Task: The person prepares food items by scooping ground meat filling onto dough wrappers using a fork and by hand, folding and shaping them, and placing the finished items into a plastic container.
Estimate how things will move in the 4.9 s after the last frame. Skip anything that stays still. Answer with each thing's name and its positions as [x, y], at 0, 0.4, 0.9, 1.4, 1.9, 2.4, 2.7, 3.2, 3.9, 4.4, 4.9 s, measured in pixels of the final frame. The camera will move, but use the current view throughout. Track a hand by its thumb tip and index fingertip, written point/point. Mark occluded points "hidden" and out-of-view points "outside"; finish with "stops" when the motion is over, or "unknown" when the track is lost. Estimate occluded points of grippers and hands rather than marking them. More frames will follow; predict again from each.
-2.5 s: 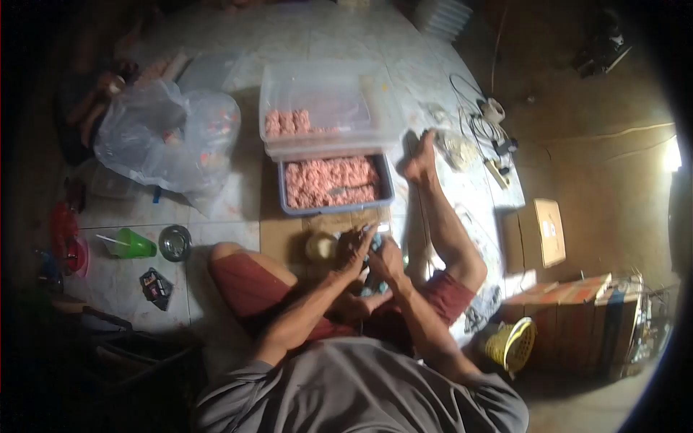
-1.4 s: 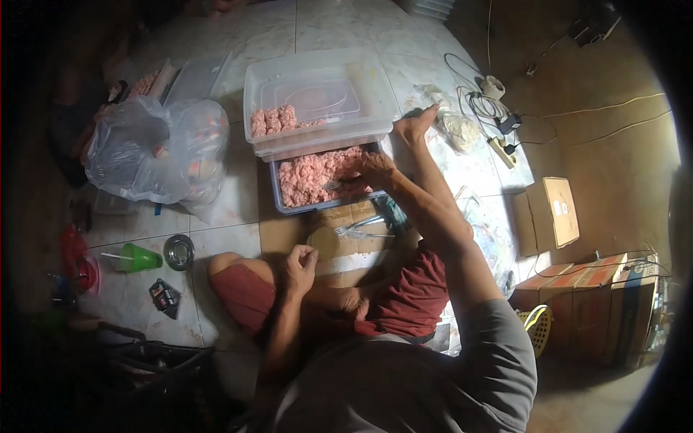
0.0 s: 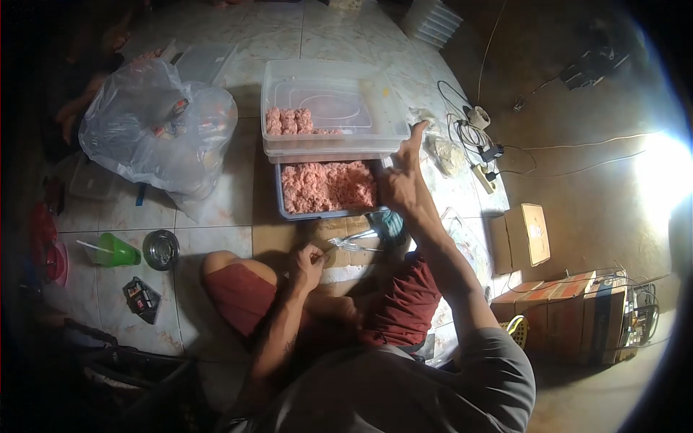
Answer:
metal fork with dark handle: [378, 184] [355, 196] [386, 200] [360, 251] [354, 232] [374, 193] [407, 198] [362, 244] [376, 197] [356, 246] [350, 244]
round dumpling wrapper: hidden [322, 253] [331, 226] [298, 241] [305, 255] [312, 261] [323, 253] [321, 252] [313, 263] [325, 248] [323, 252]
left hand: [326, 254]/[320, 255] [318, 247]/[317, 247] [297, 209]/[336, 207] [267, 223]/[311, 213] [281, 230]/[318, 231] [286, 237]/[323, 243] [293, 229]/[335, 232] [293, 227]/[335, 226] [290, 237]/[320, 242] [292, 221]/[332, 224] [285, 226]/[328, 220]
right hand: [381, 182]/[379, 184] [363, 195]/[361, 193] [379, 207]/[374, 203] [365, 256]/[354, 247] [365, 232]/[352, 224] [371, 188]/[366, 188] [407, 192]/[402, 188] [369, 249]/[356, 242] [389, 186]/[384, 186] [363, 256]/[354, 244] [355, 255]/[352, 249]

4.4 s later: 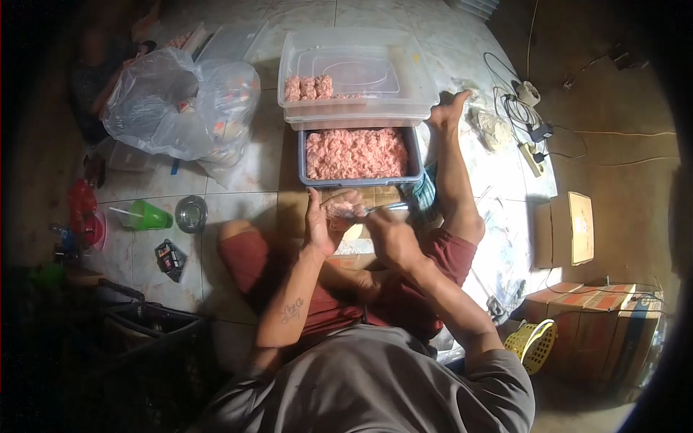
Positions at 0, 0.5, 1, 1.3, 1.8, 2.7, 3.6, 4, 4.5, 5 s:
metal fork with dark handle: [357, 214] [349, 212] [344, 228] [362, 211] [363, 216] [362, 227] [362, 220] [358, 221] [363, 227] [351, 218]
round dumpling wrapper: [339, 216] [336, 220] [331, 221] [327, 226] [340, 238] [320, 213] [327, 206] [330, 207] [319, 214] [330, 214]
left hand: [304, 187]/[349, 191] [294, 192]/[345, 188] [294, 199]/[341, 198] [298, 195]/[347, 207] [322, 206]/[346, 195] [347, 219]/[329, 204] [355, 213]/[332, 199] [356, 223]/[339, 211] [354, 222]/[332, 201] [343, 220]/[332, 214]
right hand: [378, 227]/[369, 214] [366, 225]/[364, 219] [371, 239]/[363, 229] [378, 228]/[369, 219] [352, 230]/[350, 223] [368, 241]/[359, 242] [363, 235]/[359, 230] [364, 238]/[358, 229] [369, 238]/[366, 229] [371, 227]/[363, 215]

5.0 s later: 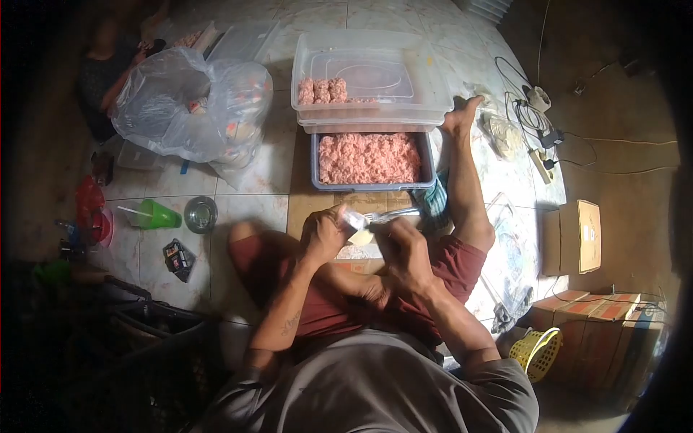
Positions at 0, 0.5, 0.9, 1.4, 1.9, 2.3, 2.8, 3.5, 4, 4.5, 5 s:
metal fork with dark handle: [365, 225] [397, 166] [369, 217] [363, 222] [364, 217] hidden hidden [402, 173] [406, 147] [393, 159] [407, 154]
round dumpling wrapper: [342, 219] [330, 238] [342, 231] [337, 230] [340, 219] [346, 198] [354, 92] stops
round dumpling wrapper: hidden hidden hidden hidden hidden hidden hidden hidden hidden [350, 234] [359, 206]
left hand: [356, 226]/[344, 219] [357, 253]/[348, 226] [365, 238]/[360, 228] [360, 245]/[350, 226] [361, 230]/[350, 218] [350, 199]/[351, 187] [317, 201]/[319, 199] [358, 236]/[355, 224] [356, 232]/[354, 230] [353, 221]/[350, 224] [319, 183]/[362, 187]
right hand: [384, 234]/[377, 223] [391, 184]/[389, 183] [386, 232]/[384, 228] [388, 236]/[388, 233] [389, 226]/[386, 223] [360, 192]/[356, 180] [352, 80]/[352, 81] [416, 165]/[418, 164] [409, 148]/[408, 145] [406, 155]/[408, 154] [414, 158]/[413, 158]

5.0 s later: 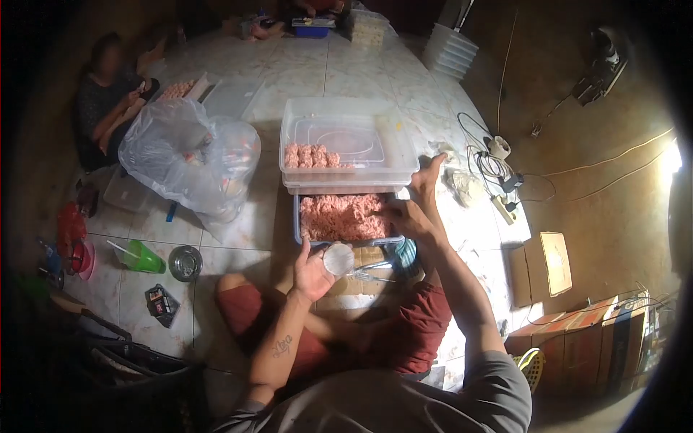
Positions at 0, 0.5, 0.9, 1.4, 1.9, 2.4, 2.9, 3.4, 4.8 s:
metal fork with dark handle: [380, 212] [373, 219] [378, 225] [354, 237] [357, 241] [342, 253] [349, 258] [339, 240] [351, 275]
round dumpling wrapper: [339, 259] [342, 234] [340, 237] [340, 231] [324, 243] [325, 248] [324, 255] [326, 270] [315, 259]
left hand: [304, 238]/[342, 242] [303, 216]/[342, 216] [335, 229]/[344, 226] [306, 213]/[341, 211] [299, 222]/[338, 224] [290, 232]/[329, 230] [299, 237]/[333, 238] [335, 276]/[338, 259] [340, 269]/[320, 251]
right hand: [386, 215]/[385, 215] [385, 224]/[382, 219] [383, 229]/[385, 230] [366, 255]/[361, 244] [376, 256]/[363, 246] [363, 269]/[352, 256] [363, 268]/[356, 258] [343, 255]/[338, 249] [356, 287]/[346, 287]

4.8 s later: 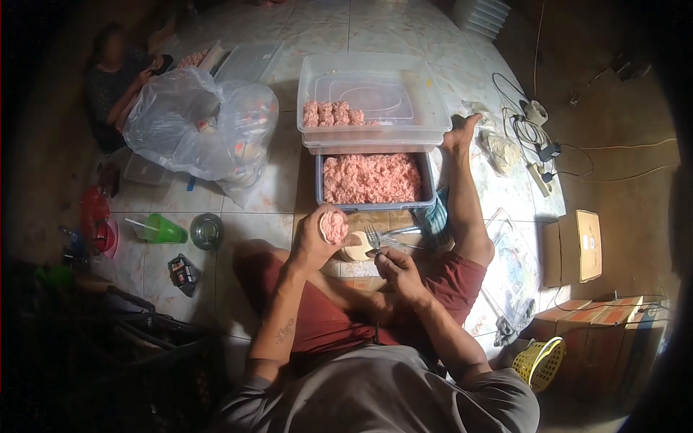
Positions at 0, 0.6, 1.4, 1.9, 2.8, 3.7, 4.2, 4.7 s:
metal fork with dark handle: [375, 242] [374, 249] [368, 240] [369, 226] [368, 236] [378, 234] [368, 232] [383, 200]
round dumpling wrapper: [334, 226] [335, 224] [344, 226] [337, 234] [350, 229] [351, 225] [354, 227] [351, 219]
left hand: [361, 238]/[339, 218] [365, 240]/[347, 224] [373, 241]/[350, 222] [357, 237]/[343, 226] [355, 230]/[350, 227] [373, 233]/[360, 225] [371, 240]/[361, 227] [370, 226]/[357, 217]
right hand: [379, 257]/[369, 255] [375, 265]/[370, 265] [373, 260]/[369, 253] [384, 242]/[381, 235] [389, 246]/[379, 237] [394, 246]/[388, 237] [389, 238]/[385, 235] [395, 218]/[391, 211]

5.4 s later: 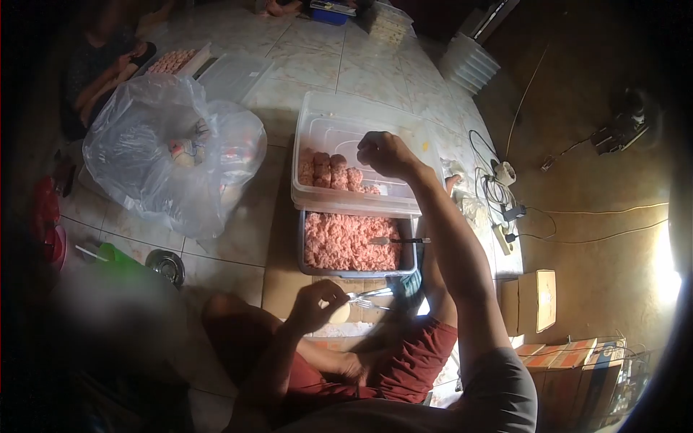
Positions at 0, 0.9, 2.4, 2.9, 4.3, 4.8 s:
metal fork with dark handle: [396, 240] [394, 246] hidden [387, 307] [399, 316] [366, 320]
round dumpling wrapper: hidden hidden [356, 270] [318, 283] [363, 316] [336, 309]
left hand: [345, 299]/[340, 297] [337, 309]/[339, 298] [320, 250]/[359, 244] [284, 268]/[330, 257] [329, 279]/[379, 296] [308, 283]/[349, 287]
right hand: [361, 153]/[362, 151] [408, 243]/[405, 235] [399, 279]/[397, 269] [390, 313]/[382, 299] [410, 303]/[401, 302] [376, 321]/[373, 315]

